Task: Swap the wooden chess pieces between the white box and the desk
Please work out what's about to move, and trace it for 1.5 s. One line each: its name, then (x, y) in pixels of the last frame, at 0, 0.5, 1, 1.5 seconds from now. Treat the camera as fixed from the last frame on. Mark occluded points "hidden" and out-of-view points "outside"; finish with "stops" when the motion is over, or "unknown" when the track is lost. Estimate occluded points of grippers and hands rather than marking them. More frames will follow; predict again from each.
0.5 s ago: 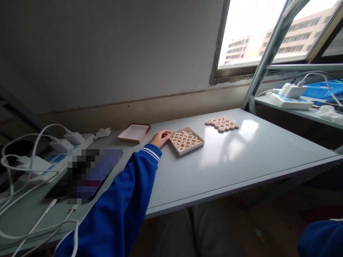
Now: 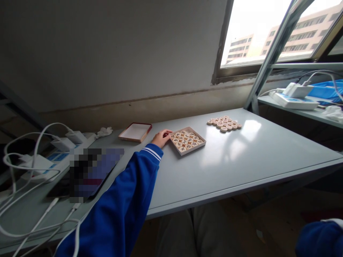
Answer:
round wooden chess piece: hidden hidden (190, 134) (210, 127)

